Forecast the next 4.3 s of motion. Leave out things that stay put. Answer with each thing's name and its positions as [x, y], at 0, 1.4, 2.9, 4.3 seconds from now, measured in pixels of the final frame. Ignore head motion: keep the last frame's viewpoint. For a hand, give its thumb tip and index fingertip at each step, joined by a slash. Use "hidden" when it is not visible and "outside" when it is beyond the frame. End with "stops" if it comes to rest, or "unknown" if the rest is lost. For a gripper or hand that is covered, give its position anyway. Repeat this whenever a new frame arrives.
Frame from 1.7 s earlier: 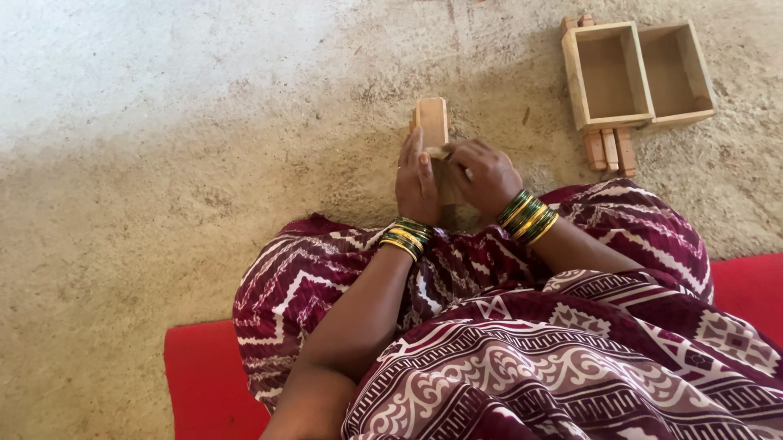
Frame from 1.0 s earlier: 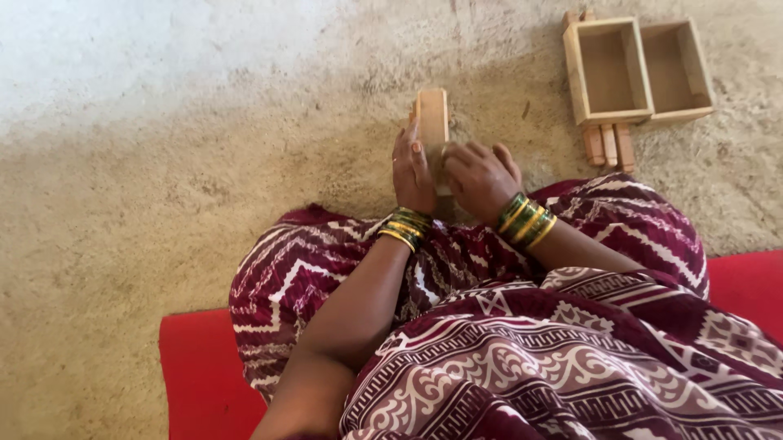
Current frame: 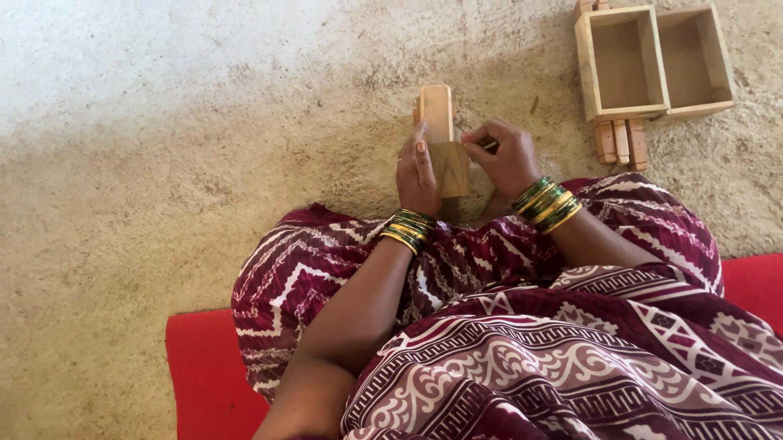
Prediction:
small reddish sandpaper piece: [465, 141] [447, 147] hidden hidden
left hand: [420, 144]/[422, 121] [421, 140]/[424, 121] [416, 146]/[406, 141] [416, 145]/[403, 139]
right hand: [466, 145]/[470, 143] [459, 158]/[451, 148] [432, 110]/[434, 109] [425, 91]/[432, 99]

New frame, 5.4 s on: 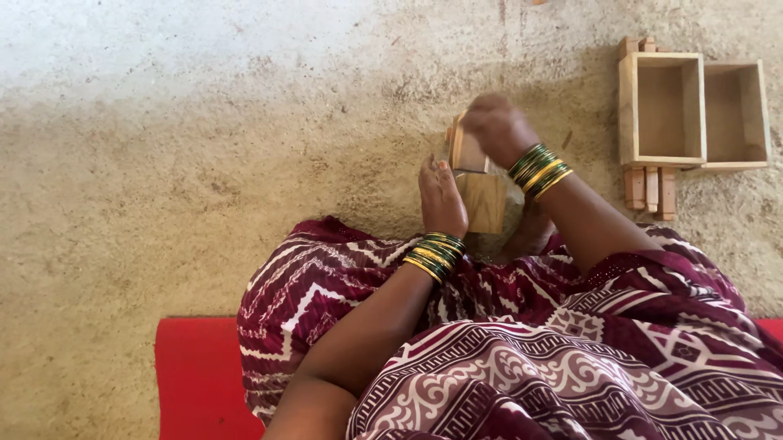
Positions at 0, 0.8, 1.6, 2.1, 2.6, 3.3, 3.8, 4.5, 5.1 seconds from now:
small reddish sandpaper piece: hidden [490, 140] [481, 156] [492, 139] [477, 154] [489, 143] [479, 121] [480, 110] [485, 147]
left hand: [441, 162]/[430, 155] [441, 161]/[431, 155] [442, 162]/[434, 156] [442, 162]/[435, 156] [442, 162]/[440, 155] [444, 162]/[442, 156] stops
right hand: [476, 121]/[468, 127] [495, 137]/[494, 140] [484, 158]/[481, 152] [494, 141]/[490, 144] [485, 152]/[482, 150] [492, 139]/[492, 142] [478, 121]/[477, 125] [482, 112]/[478, 113] [490, 144]/[486, 142]

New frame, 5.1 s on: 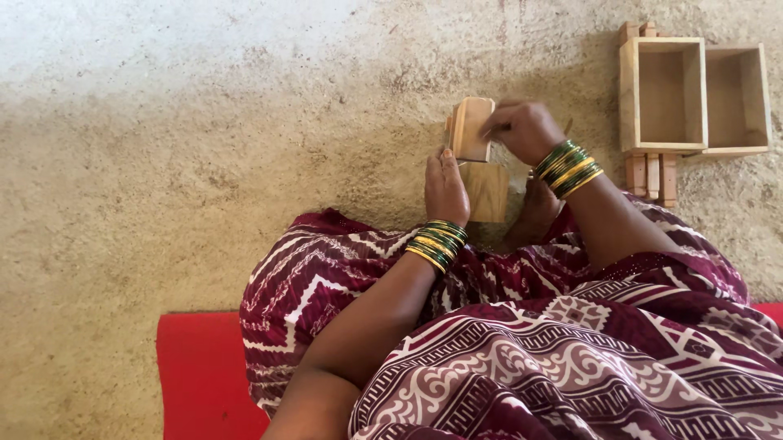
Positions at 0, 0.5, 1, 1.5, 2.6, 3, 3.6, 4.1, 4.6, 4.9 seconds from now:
small reddish sandpaper piece: [485, 136] [492, 116] [473, 157] [467, 135] [488, 134] [482, 156] [478, 133] [476, 99] hidden hidden
right hand: [490, 133]/[486, 131] [490, 117]/[488, 121] [481, 150]/[476, 150] [472, 131]/[471, 132] [490, 139]/[489, 135] [490, 154]/[484, 153] [481, 131]/[483, 127] [482, 98]/[479, 102] [448, 123]/[458, 126] [449, 89]/[462, 100]

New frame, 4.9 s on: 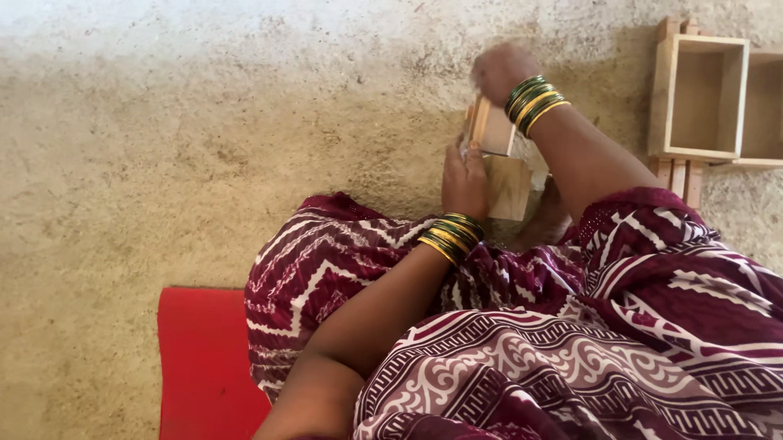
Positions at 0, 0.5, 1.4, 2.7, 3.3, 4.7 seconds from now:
left hand: [472, 147]/[462, 134] [476, 147]/[462, 137] [476, 146]/[464, 136] [475, 149]/[463, 136] [476, 149]/[463, 137] [457, 141]/[463, 134]
right hand: [472, 75]/[484, 87] [468, 88]/[474, 93] [478, 77]/[487, 85] [470, 95]/[480, 100] [501, 67]/[491, 81] [499, 149]/[497, 144]

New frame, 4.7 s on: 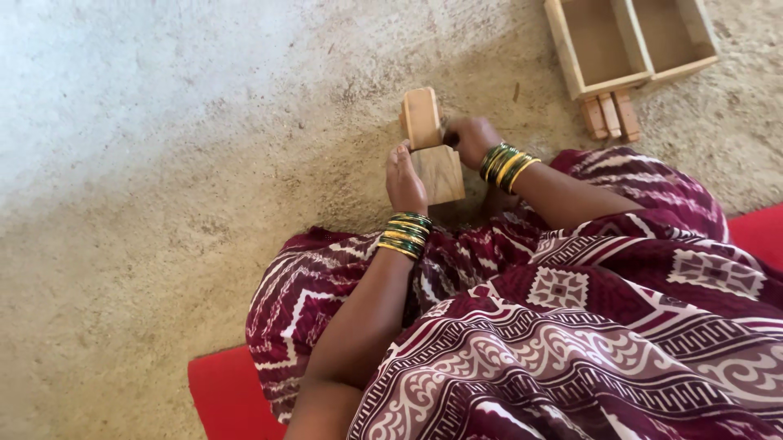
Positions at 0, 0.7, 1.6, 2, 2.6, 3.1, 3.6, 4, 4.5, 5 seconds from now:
small reddish sandpaper piece: hidden [488, 145] [485, 155] [459, 161] [448, 172] [446, 174] [446, 161] [438, 159] [430, 160] [426, 150]
left hand: [401, 147]/[408, 139] [440, 181]/[409, 134] [465, 236]/[454, 221] [466, 251]/[460, 253] [454, 194]/[428, 167] [442, 177]/[432, 159] [469, 198]/[438, 157] [455, 179]/[422, 144] [441, 182]/[421, 152] [432, 173]/[427, 141]
right hand: [442, 141]/[440, 137] [502, 139]/[489, 135] [490, 144]/[477, 138] [472, 162]/[457, 146] [457, 163]/[445, 142] [454, 164]/[446, 144] [449, 162]/[443, 150] [456, 173]/[441, 140] [435, 207]/[441, 139] [427, 182]/[428, 143]

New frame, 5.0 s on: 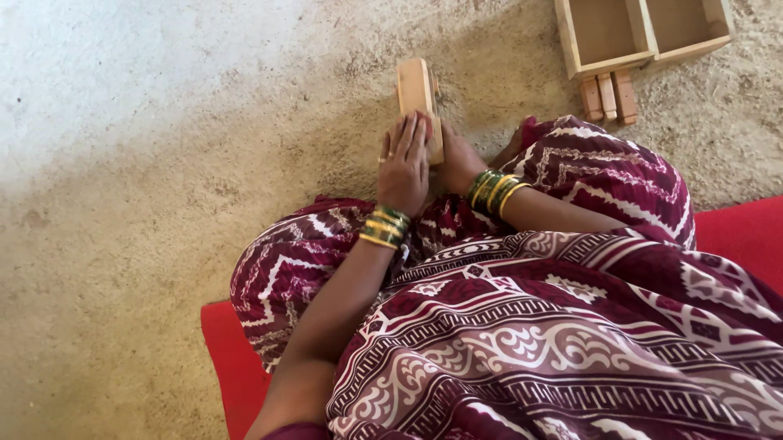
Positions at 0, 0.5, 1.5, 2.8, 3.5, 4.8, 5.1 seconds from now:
wooden block toy: [420, 112] [417, 100] [415, 97] [414, 100] [415, 101] [412, 95] [411, 96]
small reddish sandpaper piece: [421, 126] [432, 132] [415, 107] [412, 108] [400, 116] [407, 101] hidden
left hand: [427, 149]/[423, 117] [439, 162]/[434, 128] [439, 144]/[414, 104] [435, 151]/[414, 111] [422, 149]/[395, 118] [417, 131]/[412, 102] [426, 138]/[409, 105]
right hand: [425, 158]/[426, 119] [434, 126]/[439, 105] [433, 139]/[440, 98] [431, 153]/[425, 96] [435, 157]/[428, 102] [425, 136]/[426, 90] [423, 134]/[411, 98]

